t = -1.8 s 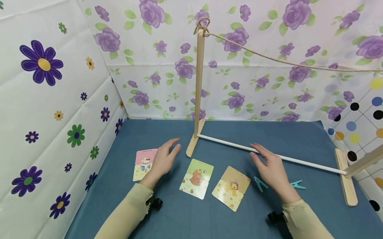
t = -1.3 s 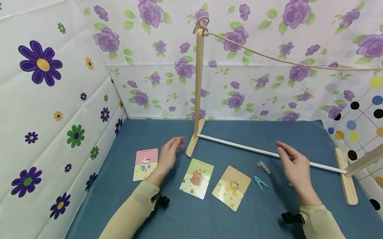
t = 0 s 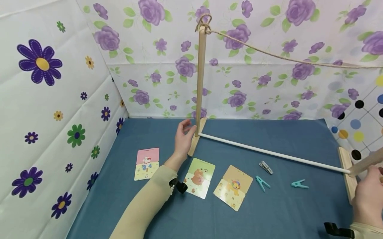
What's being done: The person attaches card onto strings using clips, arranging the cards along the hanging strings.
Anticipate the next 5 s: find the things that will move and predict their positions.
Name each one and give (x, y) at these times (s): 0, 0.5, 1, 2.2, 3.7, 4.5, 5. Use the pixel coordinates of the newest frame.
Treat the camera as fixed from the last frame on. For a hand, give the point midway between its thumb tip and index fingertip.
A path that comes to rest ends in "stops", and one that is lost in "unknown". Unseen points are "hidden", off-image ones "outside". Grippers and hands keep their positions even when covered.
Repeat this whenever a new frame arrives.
wooden rack with string and white crossbar: (273, 153) (273, 153) (273, 153) (272, 153) (264, 149) (249, 145) (241, 144)
left hand: (191, 122) (196, 118) (196, 119) (196, 122) (188, 123) (176, 124) (169, 125)
right hand: (374, 165) (370, 158) (368, 157) (360, 161) (347, 150) (322, 141) (315, 137)

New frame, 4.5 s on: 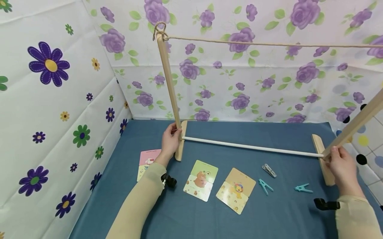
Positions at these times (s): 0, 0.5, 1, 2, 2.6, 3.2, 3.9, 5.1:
wooden rack with string and white crossbar: (252, 147) (244, 146) (242, 145) stops
left hand: (179, 126) (172, 126) (170, 126) (169, 126) (169, 127) (167, 127) (160, 136) (156, 150)
right hand: (327, 144) (319, 140) (317, 137) (314, 136) (314, 136) (314, 138) (313, 146) (302, 167)

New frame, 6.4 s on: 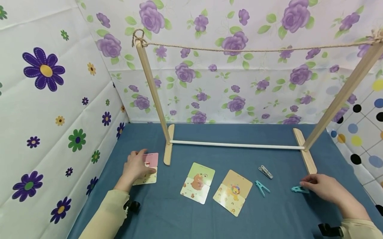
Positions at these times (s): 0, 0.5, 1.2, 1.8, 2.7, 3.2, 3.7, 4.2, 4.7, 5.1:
right hand: (295, 181) (297, 181) (298, 188) stops

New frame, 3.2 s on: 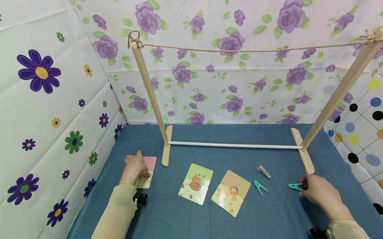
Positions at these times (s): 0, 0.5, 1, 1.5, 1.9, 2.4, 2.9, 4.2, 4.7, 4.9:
pink cartoon card: (148, 171) (147, 171) (147, 171) (146, 171) (145, 170) (145, 169) (146, 168) (144, 168) (140, 169) (139, 168)
left hand: (144, 161) (143, 161) (143, 160) (142, 160) (143, 161) (142, 164) (142, 163) (141, 161) (132, 158) (133, 159)

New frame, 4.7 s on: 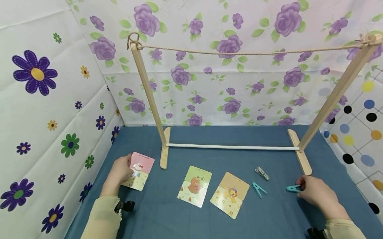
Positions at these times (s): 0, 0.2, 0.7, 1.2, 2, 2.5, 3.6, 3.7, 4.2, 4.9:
pink cartoon card: (138, 171) (137, 171) (139, 173) (139, 175) (147, 167) (151, 163) (166, 157) (169, 156) (177, 151) (185, 142)
teal plastic clothespin: (294, 189) (294, 189) (294, 189) (288, 183) (288, 171) (286, 163) (274, 153) (272, 152) (270, 145) (263, 127)
left hand: (130, 161) (131, 162) (132, 166) (131, 169) (138, 164) (142, 162) (158, 156) (159, 155) (167, 150) (174, 141)
right hand: (293, 190) (293, 190) (291, 189) (286, 184) (284, 171) (284, 162) (273, 152) (272, 151) (271, 144) (265, 127)

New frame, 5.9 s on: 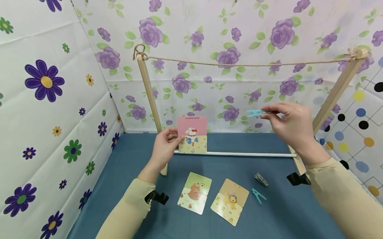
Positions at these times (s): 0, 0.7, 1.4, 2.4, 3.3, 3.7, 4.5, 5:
pink cartoon card: (192, 135) (195, 122) (197, 110) (197, 96) (196, 92) stops
teal plastic clothespin: (256, 114) (249, 97) (244, 76) (222, 58) (210, 57) (208, 58) (206, 63) (205, 69)
left hand: (181, 134) (183, 122) (185, 110) (183, 97) (182, 93) stops
right hand: (261, 110) (254, 92) (250, 71) (228, 54) (214, 54) (211, 55) (209, 60) (209, 66)

